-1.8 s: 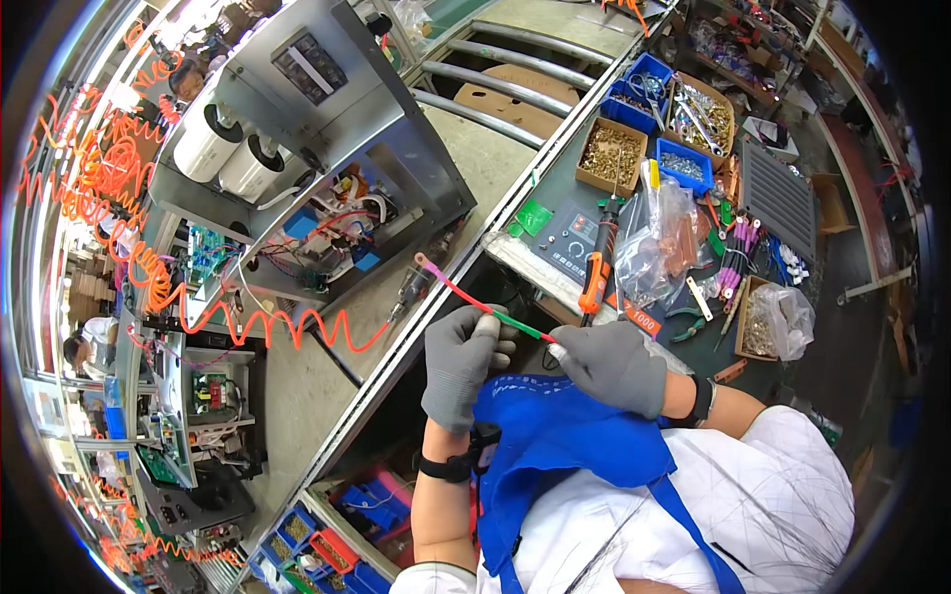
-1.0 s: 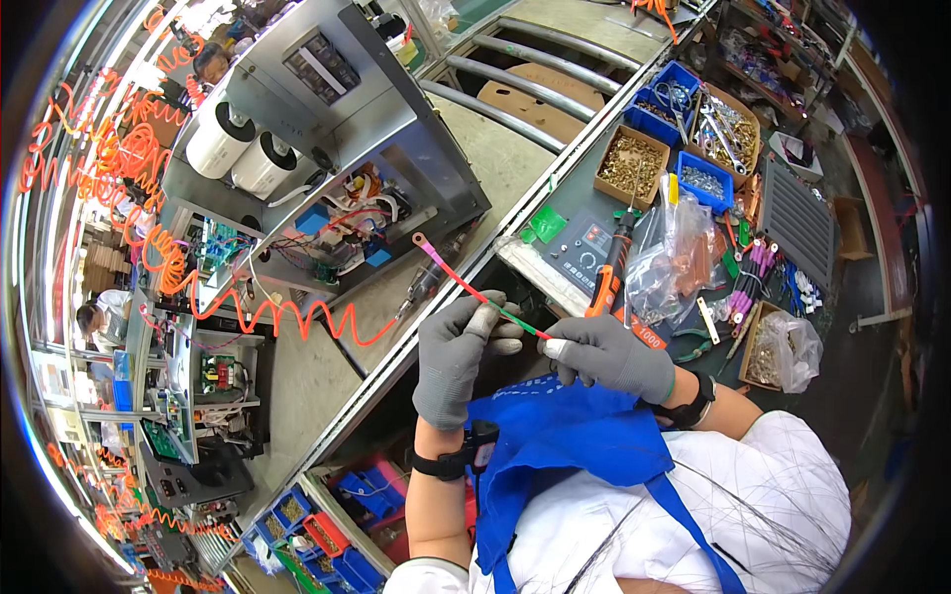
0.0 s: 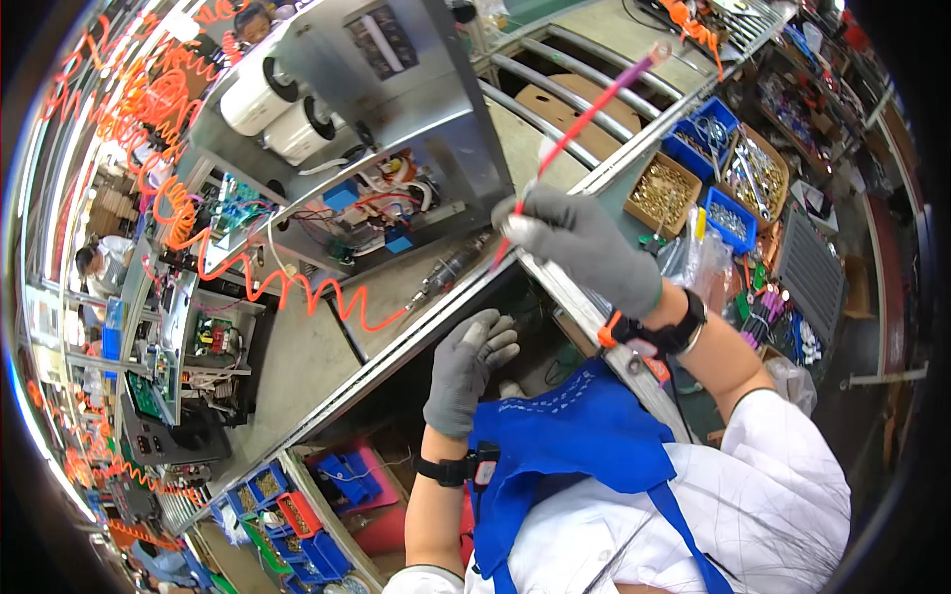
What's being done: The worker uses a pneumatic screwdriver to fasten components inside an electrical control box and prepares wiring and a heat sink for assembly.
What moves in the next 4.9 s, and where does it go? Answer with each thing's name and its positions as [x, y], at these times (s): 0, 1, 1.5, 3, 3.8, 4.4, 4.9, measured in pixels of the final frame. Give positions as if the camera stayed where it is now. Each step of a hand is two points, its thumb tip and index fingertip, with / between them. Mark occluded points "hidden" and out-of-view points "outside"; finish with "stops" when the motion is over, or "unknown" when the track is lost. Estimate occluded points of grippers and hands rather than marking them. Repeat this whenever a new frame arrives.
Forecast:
red wire with ring terminals: [545, 163] [332, 125] [324, 138] [353, 161] [348, 131] [384, 200] [391, 277]
green and white sticker label: [519, 206] [339, 134] [322, 136] hidden hidden hidden [400, 286]
left hand: [475, 318]/[492, 308] [396, 179]/[399, 180] [387, 179]/[386, 177] [422, 206]/[416, 206] [430, 201]/[427, 201] [410, 239]/[408, 238] [465, 347]/[471, 340]
right hand: [511, 222]/[498, 227] [355, 157]/[357, 140] [429, 229]/[427, 223] [500, 246]/[508, 230] [338, 140]/[340, 158] [475, 256]/[472, 247] [416, 303]/[422, 303]

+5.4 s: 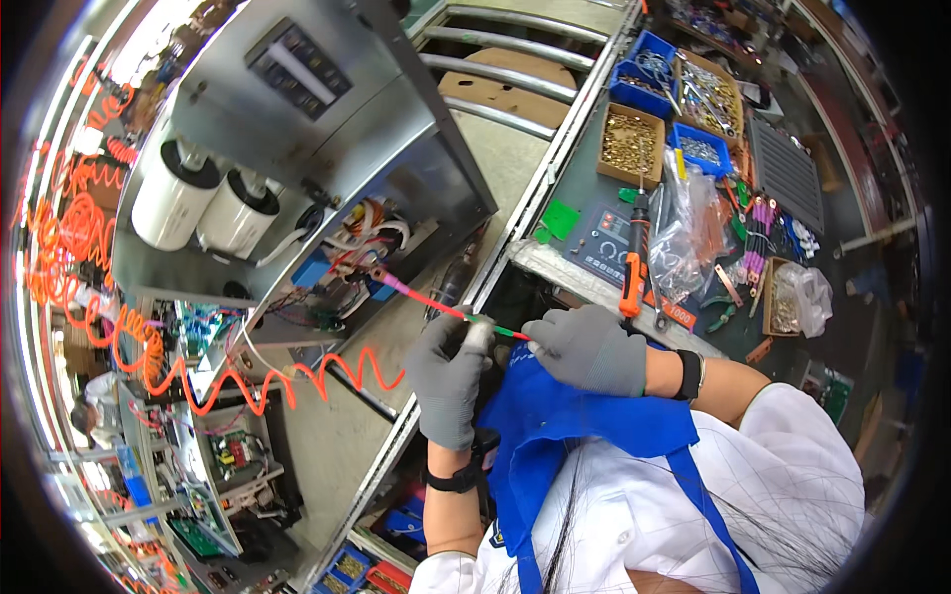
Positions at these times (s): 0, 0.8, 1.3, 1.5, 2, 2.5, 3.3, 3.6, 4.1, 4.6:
red wire with ring terminals: [487, 325] [514, 305] [534, 294] [537, 288] [548, 280] [540, 272] [539, 271] [536, 273] [551, 275] [559, 272]
green and white sticker label: [502, 331] [527, 312] [541, 298] [544, 291] [558, 286] [558, 283] [560, 281] [554, 286] [556, 280] [563, 276]
left hand: [477, 323]/[470, 312] [493, 297]/[508, 300] [509, 291]/[521, 280] [501, 290]/[519, 268] [520, 274]/[529, 267] [524, 288]/[535, 267] [534, 275]/[506, 245] [528, 276]/[510, 248] [525, 278]/[533, 254] [500, 291]/[528, 253]
right hand: [538, 350]/[534, 336] [556, 333]/[545, 329] [575, 318]/[555, 321] [578, 314]/[558, 310] [591, 303]/[569, 325] [585, 304]/[572, 286] [596, 302]/[593, 285] [579, 310]/[570, 291] [587, 299]/[563, 312] [594, 299]/[573, 312]

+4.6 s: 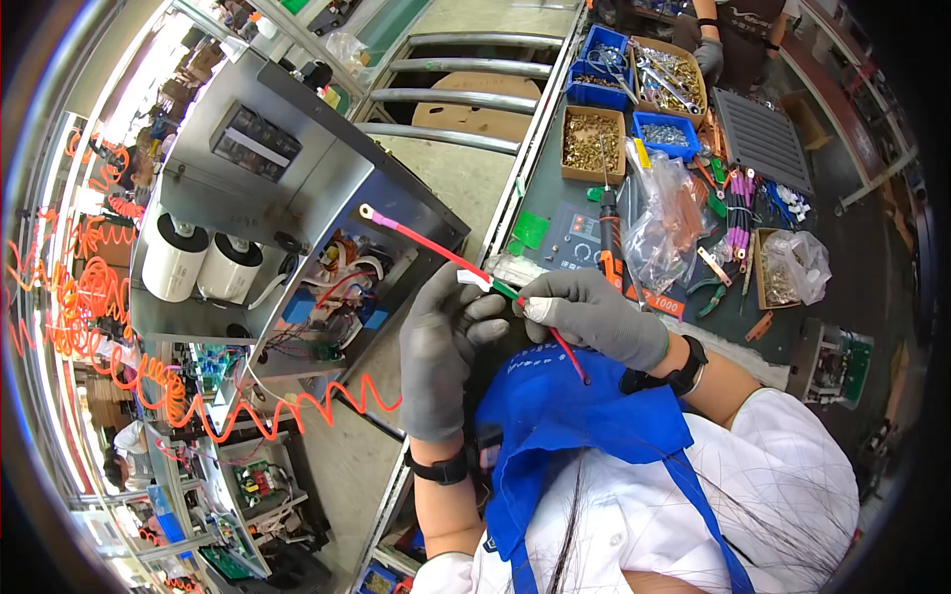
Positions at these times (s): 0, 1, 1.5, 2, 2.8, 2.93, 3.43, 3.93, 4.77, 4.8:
red wire with ring terminals: [495, 284] [489, 286] [489, 283] [486, 280] [472, 283] [467, 287] [462, 279] [467, 272] [459, 285] [459, 285]
green and white sticker label: [499, 287] [498, 292] [496, 291] [493, 286] [484, 289] [482, 291] [480, 288] [480, 278] [467, 285] [467, 285]
left hand: [434, 307]/[465, 270] [469, 287]/[481, 290] [474, 291]/[481, 287] [470, 303]/[473, 270] [493, 298]/[489, 302] [492, 298]/[488, 302] [483, 300]/[483, 290] [484, 288]/[486, 285] [471, 294]/[480, 312] [469, 294]/[479, 313]
right hand: [533, 304]/[521, 318] [521, 305]/[516, 326] [524, 301]/[514, 328] [522, 299]/[518, 327] [521, 317]/[510, 325] [520, 318]/[510, 317] [527, 300]/[526, 286] [520, 303]/[522, 298] [528, 301]/[531, 289] [528, 300]/[532, 287]

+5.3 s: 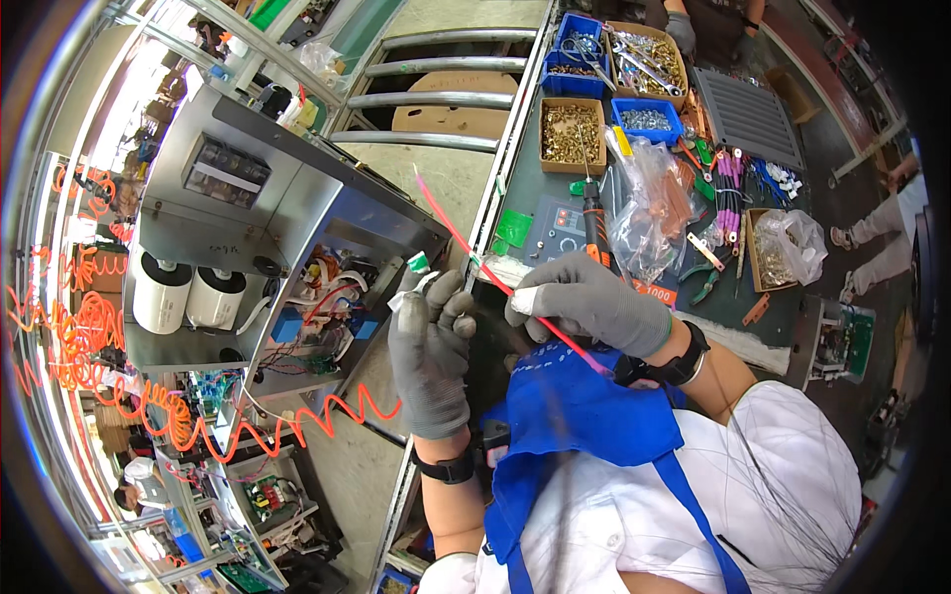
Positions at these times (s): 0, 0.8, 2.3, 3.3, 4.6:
red wire with ring terminals: [490, 275] [465, 283] [514, 300] [454, 311] [473, 324]
green and white sticker label: [418, 267] [423, 257] [465, 260] [488, 311] hidden
left hand: [413, 295]/[421, 267] [463, 291]/[430, 258] [482, 291]/[470, 262] [490, 316]/[502, 316] [497, 349]/[505, 353]
right hand: [521, 306]/[530, 326] [519, 316]/[533, 311] [544, 311]/[535, 340] [540, 318]/[533, 303] [492, 338]/[497, 326]

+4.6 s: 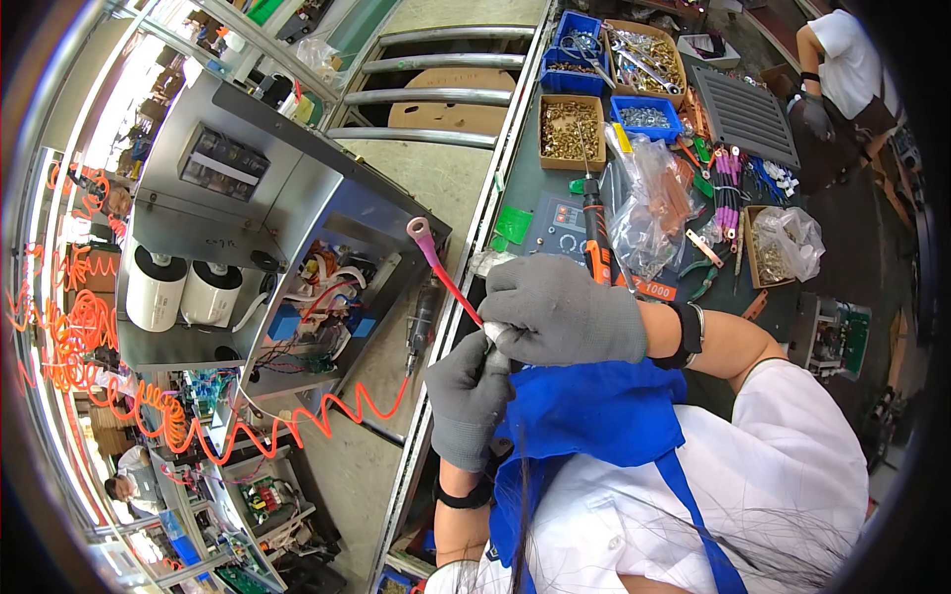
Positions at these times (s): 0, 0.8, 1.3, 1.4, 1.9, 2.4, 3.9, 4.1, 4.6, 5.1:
red wire with ring terminals: [477, 319] [485, 310] [479, 308] [480, 307] [494, 296] [493, 297] [501, 294] [498, 305] [470, 318] [478, 313]
green and white sticker label: hidden [515, 341] [505, 342] [504, 341] [517, 330] hidden [532, 333] [518, 342] [483, 346] [545, 363]
left hand: [502, 345]/[510, 349] [508, 347]/[521, 358] [497, 344]/[513, 339] [500, 341]/[512, 334] [517, 336]/[514, 338] [520, 339]/[522, 343] [525, 334]/[531, 341] [514, 345]/[522, 345] [486, 351]/[502, 307] [557, 380]/[546, 346]
right hand: [497, 334]/[502, 321] [510, 326]/[503, 323] [505, 322]/[498, 318] [505, 321]/[498, 316] [519, 317]/[509, 314] [516, 318]/[515, 316] [522, 317]/[514, 316] [525, 311]/[512, 318] [534, 356]/[499, 257] [560, 384]/[494, 230]

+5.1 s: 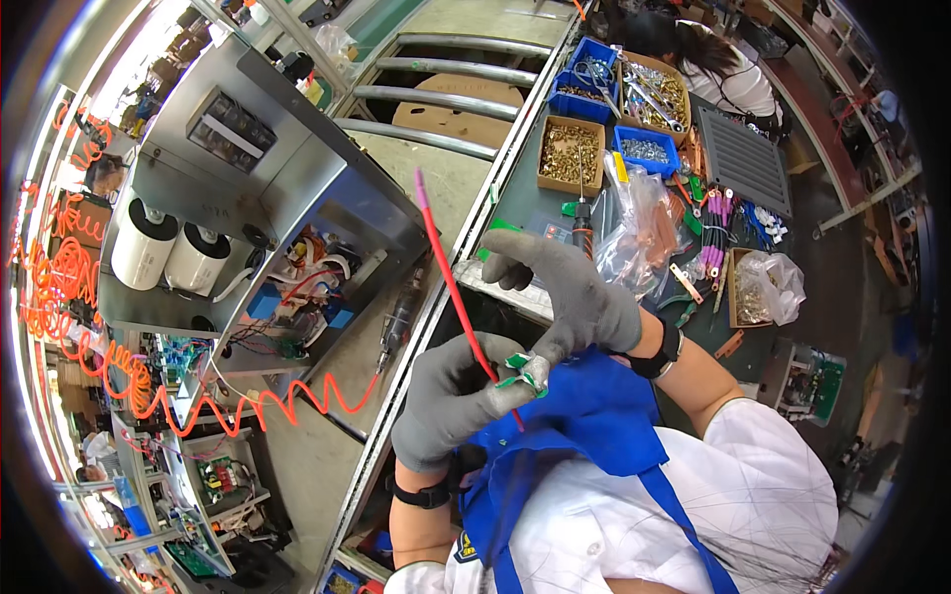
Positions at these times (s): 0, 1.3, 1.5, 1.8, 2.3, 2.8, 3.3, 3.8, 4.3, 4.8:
red wire with ring terminals: [462, 315] [471, 297] [528, 198] [591, 262] [562, 280] [554, 279] [536, 275] [400, 318] [319, 423] [396, 528]
green and white sticker label: [522, 371] hidden hidden hidden hidden [521, 295] [452, 324] [386, 350] [316, 442] hidden
left hand: [532, 388]/[524, 355] [525, 350]/[523, 339] [524, 343]/[521, 341] [518, 306]/[519, 309] [534, 306]/[534, 309] [522, 312]/[530, 300] [492, 298]/[506, 294] [362, 358]/[391, 346] [298, 451]/[328, 427] [385, 551]/[405, 519]
right hand: [534, 393]/[488, 236] [469, 318]/[467, 314] [523, 235]/[508, 266] [565, 287]/[557, 265] [546, 301]/[537, 311] [543, 294]/[534, 307] [519, 293]/[518, 299] [399, 359]/[376, 323] [335, 436]/[314, 428] [403, 537]/[394, 534]

